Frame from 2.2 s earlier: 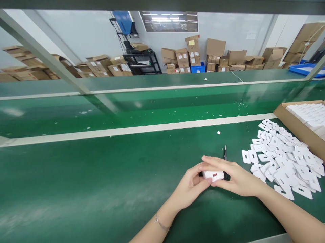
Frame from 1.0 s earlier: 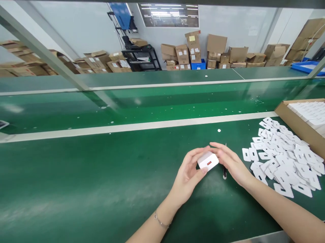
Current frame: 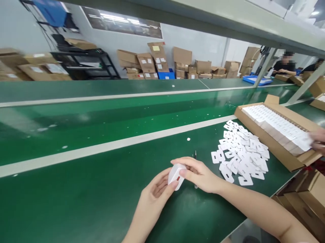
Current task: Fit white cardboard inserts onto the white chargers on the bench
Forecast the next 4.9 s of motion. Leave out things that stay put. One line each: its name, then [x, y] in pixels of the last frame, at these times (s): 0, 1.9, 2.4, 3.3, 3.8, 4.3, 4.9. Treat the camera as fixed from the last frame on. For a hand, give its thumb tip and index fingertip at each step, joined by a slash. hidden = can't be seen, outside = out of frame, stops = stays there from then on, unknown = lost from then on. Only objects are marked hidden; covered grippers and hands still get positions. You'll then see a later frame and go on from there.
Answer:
white USB charger: [177, 176] [271, 128] [269, 120] hidden hidden hidden hidden
white slotted insert: hidden hidden hidden [218, 158] [181, 175] [178, 173] [177, 176]
right hand: [178, 172]/[170, 165] [267, 125]/[268, 122] [257, 122]/[260, 118] [223, 155]/[220, 155] [177, 174]/[178, 167] [183, 167]/[188, 177] [181, 172]/[189, 184]

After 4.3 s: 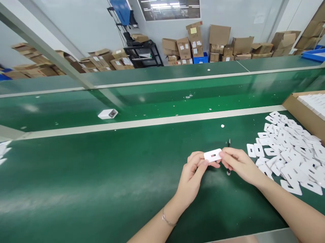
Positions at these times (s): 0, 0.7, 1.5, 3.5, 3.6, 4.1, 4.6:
white USB charger: [108, 114] [108, 114] [108, 114] [173, 106] [176, 109] [203, 167] [207, 171]
white slotted insert: [213, 155] [212, 158] [214, 154] [206, 162] [206, 163] [220, 164] [214, 166]
left hand: [206, 157]/[217, 167] [210, 161]/[214, 161] [207, 158]/[215, 169] [182, 106]/[180, 101] [185, 109]/[183, 103] [217, 173]/[210, 165] [219, 179]/[214, 169]
right hand: [219, 151]/[222, 162] [217, 155]/[223, 169] [223, 149]/[224, 165] [204, 167]/[203, 155] [206, 166]/[204, 154] [222, 169]/[211, 156] [217, 172]/[204, 158]

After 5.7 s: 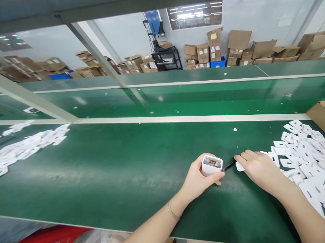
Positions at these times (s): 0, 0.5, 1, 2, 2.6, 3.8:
white USB charger: [212, 165] [217, 176] [218, 178] [213, 165] [221, 170] [222, 167]
white slotted insert: [240, 166] [253, 172] [246, 182] [235, 158] [227, 169] [225, 169]
black tweezers: [230, 165] [251, 162] [249, 171] [232, 151] [231, 147] [231, 147]
left hand: [225, 173]/[217, 163] [232, 194]/[223, 178] [230, 198]/[224, 178] [224, 170]/[218, 160] [229, 177]/[230, 163] [224, 170]/[226, 159]
right hand: [248, 161]/[239, 163] [241, 167]/[241, 164] [234, 180]/[233, 169] [239, 156]/[231, 148] [220, 173]/[217, 155] [227, 168]/[219, 145]

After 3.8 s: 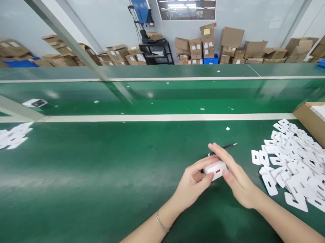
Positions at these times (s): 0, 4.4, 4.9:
left hand: [217, 173]/[219, 160] [212, 175]/[215, 168] [213, 170]/[215, 174]
right hand: [220, 170]/[211, 147] [318, 160]/[315, 159] [222, 174]/[207, 168]

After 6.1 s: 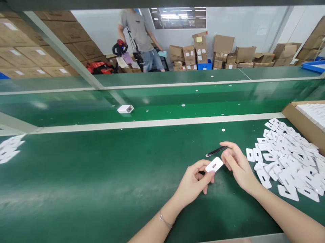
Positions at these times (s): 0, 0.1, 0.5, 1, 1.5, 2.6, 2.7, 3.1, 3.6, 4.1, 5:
white USB charger: [125, 109] [125, 109] [125, 109] [125, 109] [125, 109] [125, 109] [125, 109] [177, 101] [197, 108] hidden [214, 179]
white slotted insert: [214, 165] [214, 166] [212, 166] [213, 164] [214, 163] [214, 171] [205, 174] [208, 174] [214, 173] [220, 171] [212, 174]
left hand: [219, 172]/[217, 171] [219, 171]/[216, 171] [206, 159]/[212, 172] [210, 163]/[213, 169] [217, 171]/[217, 164] [194, 144]/[192, 151] [184, 125]/[185, 130] [181, 105]/[180, 100] [194, 122]/[191, 110] [216, 176]/[212, 167] [209, 172]/[215, 161]
right hand: [223, 153]/[216, 149] [217, 160]/[212, 154] [219, 161]/[212, 153] [224, 153]/[229, 166] [219, 160]/[212, 157] [220, 174]/[209, 168] [210, 177]/[202, 172] unknown

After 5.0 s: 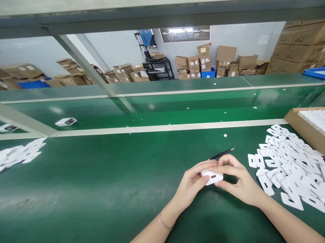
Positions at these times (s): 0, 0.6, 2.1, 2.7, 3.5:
white USB charger: [211, 176] [212, 173] [213, 166] [217, 168] [214, 168]
left hand: [211, 176]/[216, 166] [211, 174]/[218, 165] [211, 173]/[211, 160] [213, 173]/[215, 162] [214, 175]/[212, 159]
right hand: [217, 180]/[207, 171] [217, 170]/[209, 161] [218, 171]/[210, 164] [218, 168]/[213, 169] [217, 171]/[210, 167]

